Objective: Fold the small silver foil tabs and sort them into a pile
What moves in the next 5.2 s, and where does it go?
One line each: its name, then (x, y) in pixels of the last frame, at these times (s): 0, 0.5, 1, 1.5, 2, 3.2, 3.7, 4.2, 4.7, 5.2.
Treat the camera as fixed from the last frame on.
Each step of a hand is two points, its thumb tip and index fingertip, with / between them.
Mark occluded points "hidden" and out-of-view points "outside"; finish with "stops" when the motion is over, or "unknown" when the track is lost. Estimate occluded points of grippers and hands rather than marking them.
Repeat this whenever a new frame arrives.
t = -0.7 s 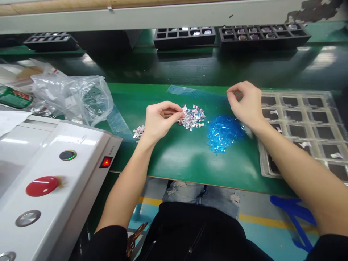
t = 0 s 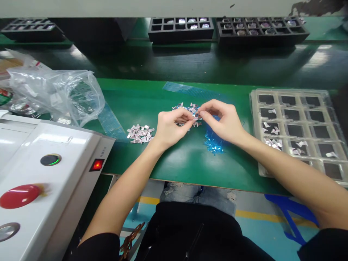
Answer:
small silver foil tab: (196, 119) (196, 119) (196, 120) (195, 115) (195, 107) hidden hidden hidden hidden hidden
small silver foil tab: hidden hidden hidden hidden hidden hidden (151, 113) (194, 123) (195, 122) (196, 121)
left hand: (195, 120)/(193, 121) (193, 122)/(194, 124) (192, 122)/(194, 124) (194, 122)/(195, 123) (172, 101)/(170, 95) (151, 127)/(147, 126) (152, 109)/(154, 111) (193, 122)/(191, 123) (194, 122)/(187, 120) (196, 124)/(190, 122)
right hand: (199, 114)/(198, 115) (199, 116)/(197, 119) (199, 116)/(197, 120) (198, 120)/(188, 113) (201, 112)/(192, 113) (227, 97)/(226, 93) (227, 97)/(225, 95) (229, 92)/(227, 94) (218, 93)/(214, 94) (201, 116)/(197, 119)

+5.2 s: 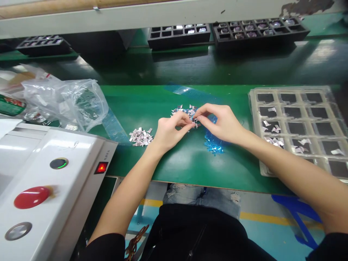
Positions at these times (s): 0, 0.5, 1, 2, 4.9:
left hand: (195, 125)/(189, 123) (195, 126)/(190, 124) (196, 128)/(193, 126) (184, 121)/(188, 122) (199, 115)/(197, 114)
right hand: (199, 117)/(195, 120) (196, 119)/(193, 123) (196, 123)/(189, 119) (221, 103)/(216, 97) (211, 107)/(211, 111)

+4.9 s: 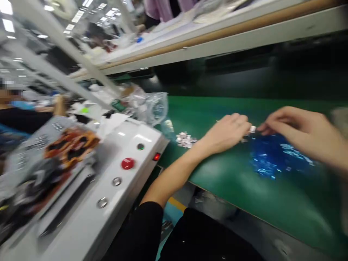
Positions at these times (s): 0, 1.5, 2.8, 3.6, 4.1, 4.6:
left hand: (248, 131)/(245, 130) (251, 141)/(247, 139) (253, 140)/(249, 141) (236, 126)/(228, 131) (205, 198)/(212, 195) (201, 190)/(197, 185)
right hand: (268, 126)/(267, 130) (259, 138)/(253, 141) (258, 137)/(254, 131) (281, 117)/(273, 110) (278, 114)/(273, 109) unknown

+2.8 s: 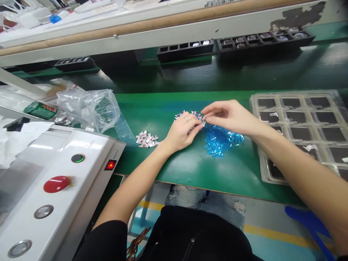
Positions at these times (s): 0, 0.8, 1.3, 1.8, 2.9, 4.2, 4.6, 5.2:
left hand: (202, 126)/(201, 128) (189, 116)/(185, 122) (175, 189)/(179, 184) (177, 183)/(173, 179) (176, 182)/(175, 180) unknown
right hand: (203, 122)/(201, 118) (223, 104)/(218, 98) (221, 102)/(219, 98) unknown

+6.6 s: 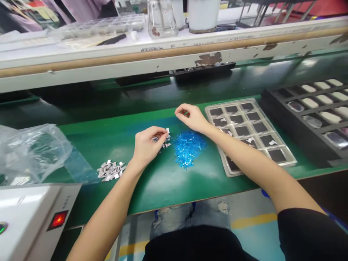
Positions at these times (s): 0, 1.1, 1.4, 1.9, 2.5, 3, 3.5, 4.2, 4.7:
small silver foil tab: hidden hidden hidden hidden hidden hidden (127, 160) (151, 133) (158, 133)
left hand: (167, 133)/(168, 134) (167, 134)/(163, 134) (168, 134)/(164, 135) (164, 132)/(163, 129) (124, 162)/(124, 163) (118, 158)/(121, 160) (123, 157)/(122, 158) (150, 133)/(155, 133) (155, 137)/(156, 137)
right hand: (178, 114)/(177, 116) (166, 129)/(167, 130) (167, 128)/(165, 129) (168, 128)/(165, 127) (167, 126)/(163, 126) (183, 117)/(178, 114) (184, 116)/(180, 113) (185, 115)/(181, 115) (172, 118)/(170, 121)

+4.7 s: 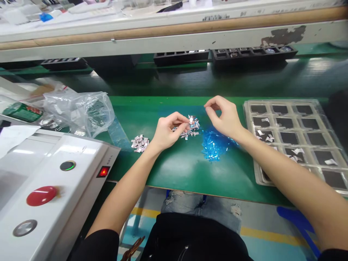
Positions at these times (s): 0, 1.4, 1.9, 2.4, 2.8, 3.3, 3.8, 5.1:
left hand: (188, 123)/(188, 123) (189, 124)/(189, 120) (156, 139)/(157, 136) (159, 138)/(156, 139) (188, 128)/(187, 127) (190, 127)/(191, 127) (191, 126)/(187, 125) (192, 128)/(190, 128)
right hand: (208, 107)/(205, 110) (196, 122)/(191, 122) (196, 122)/(191, 123) (213, 110)/(209, 103) (212, 110)/(209, 106) (213, 107)/(210, 107) (204, 109)/(201, 112) (197, 122)/(188, 117)

